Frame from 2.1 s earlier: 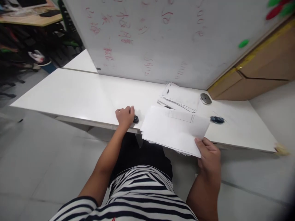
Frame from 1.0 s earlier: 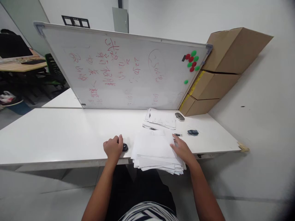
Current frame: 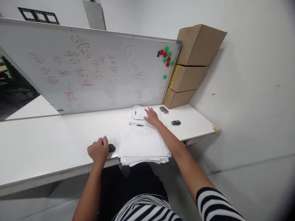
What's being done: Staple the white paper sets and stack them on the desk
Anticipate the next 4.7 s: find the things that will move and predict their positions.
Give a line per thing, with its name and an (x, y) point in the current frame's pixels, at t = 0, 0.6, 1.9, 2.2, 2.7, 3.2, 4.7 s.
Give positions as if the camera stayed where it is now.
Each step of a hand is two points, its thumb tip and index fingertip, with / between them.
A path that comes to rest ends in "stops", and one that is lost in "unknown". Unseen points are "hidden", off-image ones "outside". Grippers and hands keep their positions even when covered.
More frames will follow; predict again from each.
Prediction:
printed white paper set with black edge mark: (144, 114) (144, 113) (137, 114) (136, 116) (136, 113) (135, 114) (132, 121)
left hand: (105, 138)/(104, 145) (105, 139)/(105, 146) (104, 140)/(104, 147) (104, 140)/(105, 146) (104, 140)/(105, 146) (105, 140)/(105, 146) (112, 137)/(107, 134)
right hand: (146, 118)/(146, 111) (144, 118)/(146, 118) (141, 120)/(139, 116) (140, 118)/(140, 118) (139, 119)/(136, 113) (140, 120)/(139, 117) (140, 128)/(137, 130)

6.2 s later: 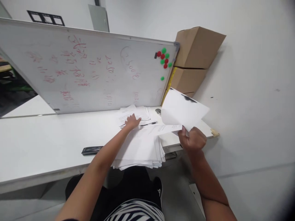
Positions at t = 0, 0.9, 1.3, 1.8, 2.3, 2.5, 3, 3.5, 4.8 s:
black stapler: (93, 150) (93, 150) (93, 150) (93, 150) (99, 152) (99, 153) (93, 153) (89, 152) (86, 152)
printed white paper set with black edge mark: (183, 114) (130, 157) (146, 143) (136, 147) (134, 154) (127, 158) (117, 163) (113, 162) (136, 156)
left hand: (142, 117)/(136, 114) (111, 169)/(113, 166) (128, 151)/(127, 147) (119, 147)/(119, 147) (105, 145)/(103, 149) (104, 144)/(103, 148) (103, 144)/(103, 148) (105, 146)/(104, 146) (100, 140)/(100, 146)
right hand: (180, 126)/(184, 136) (133, 171)/(137, 158) (156, 147)/(160, 138) (150, 151)/(149, 148) (146, 155)/(147, 149) (140, 158)/(140, 150) (124, 162)/(127, 153) (119, 163)/(121, 153) (148, 154)/(149, 154)

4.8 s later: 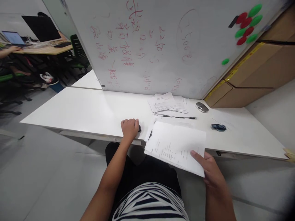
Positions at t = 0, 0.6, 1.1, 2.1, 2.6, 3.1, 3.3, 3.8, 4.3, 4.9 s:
printed white paper set with black edge mark: (175, 146) (173, 136) (194, 147) stops
white printed sheet with QR code: (162, 103) (162, 103) (162, 103) (164, 102) (165, 97) (162, 115) (159, 115) (163, 71) (175, 103) (175, 103)
white paper set with small printed mark: hidden hidden hidden hidden hidden (195, 108) (194, 110) (265, 143) (236, 156) (213, 127)
left hand: (138, 119)/(137, 125) (138, 120)/(137, 124) (137, 120)/(137, 125) (137, 121)/(137, 125) (139, 120)/(138, 121) (146, 111)/(142, 110) (145, 112)/(145, 113) (159, 77)/(158, 82) (219, 131)/(218, 119) (198, 118)/(192, 103)
right hand: (192, 150)/(188, 149) (188, 142)/(191, 140) (178, 113)/(177, 105) (169, 104)/(171, 107) (179, 100)/(183, 106) (186, 114)/(181, 118) (188, 115)/(178, 118) (276, 161)/(258, 169) (256, 175)/(238, 177) (229, 132)/(224, 124)

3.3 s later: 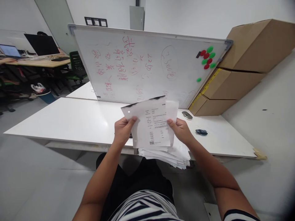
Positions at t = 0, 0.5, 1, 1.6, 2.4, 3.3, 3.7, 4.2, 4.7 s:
white printed sheet with QR code: (148, 122) (149, 88) (162, 113) stops
white paper set with small printed mark: (173, 117) (224, 142) (204, 153) (183, 128) (164, 140) (171, 127) (165, 134) (178, 133) (154, 147)
left hand: (136, 119)/(136, 120) (147, 92)/(146, 96) (192, 132)/(192, 123) (173, 121)/(171, 111) (160, 125)/(158, 117) (153, 127)/(148, 119) (154, 135)/(154, 134) (138, 132)/(137, 126) (130, 138)/(128, 134)
right hand: (168, 120)/(163, 123) (233, 153)/(226, 163) (222, 166)/(213, 172) (196, 131)/(194, 126) (176, 132)/(182, 129) (182, 139)/(181, 143) (178, 142)/(177, 140) (188, 145)/(187, 144) (165, 152)/(164, 145)

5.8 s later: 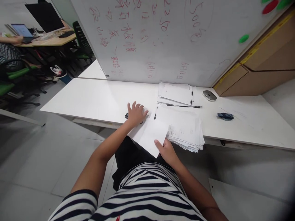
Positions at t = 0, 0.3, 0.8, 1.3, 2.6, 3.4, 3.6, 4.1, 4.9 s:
white paper set with small printed mark: (151, 136) (149, 135) (175, 132) (175, 131) (175, 125) stops
left hand: (148, 111)/(146, 108) (135, 105)/(138, 109) (127, 105)/(129, 112) stops
right hand: (156, 140)/(154, 138) (158, 138)/(155, 136) (189, 138)/(185, 136) (190, 137)/(186, 135) (179, 102)/(179, 98) (172, 95)/(175, 93) (173, 99)/(175, 96) (172, 98)/(173, 95) (172, 101)/(173, 98)

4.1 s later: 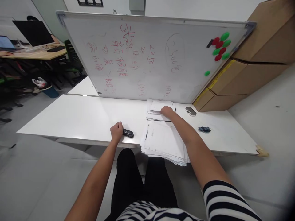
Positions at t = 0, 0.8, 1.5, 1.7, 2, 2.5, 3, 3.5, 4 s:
plain white paper set: (159, 107) (160, 108) (161, 108) (161, 107) (158, 99) (162, 129) (157, 122) (163, 126) (154, 121)
left hand: (121, 123)/(123, 129) (121, 123)/(123, 129) (120, 123)/(123, 129) (120, 123)/(123, 129) (120, 123)/(123, 128) (133, 127)/(138, 120) (150, 126)/(145, 120) (155, 131)/(152, 125) (150, 129)/(148, 125)
right hand: (161, 115)/(162, 112) (162, 117)/(162, 114) (166, 117)/(161, 112) (165, 116)/(162, 113) (162, 107)/(162, 109) (176, 139)/(171, 135) (173, 129)/(174, 117) (172, 134)/(175, 129) (169, 144)/(175, 131)

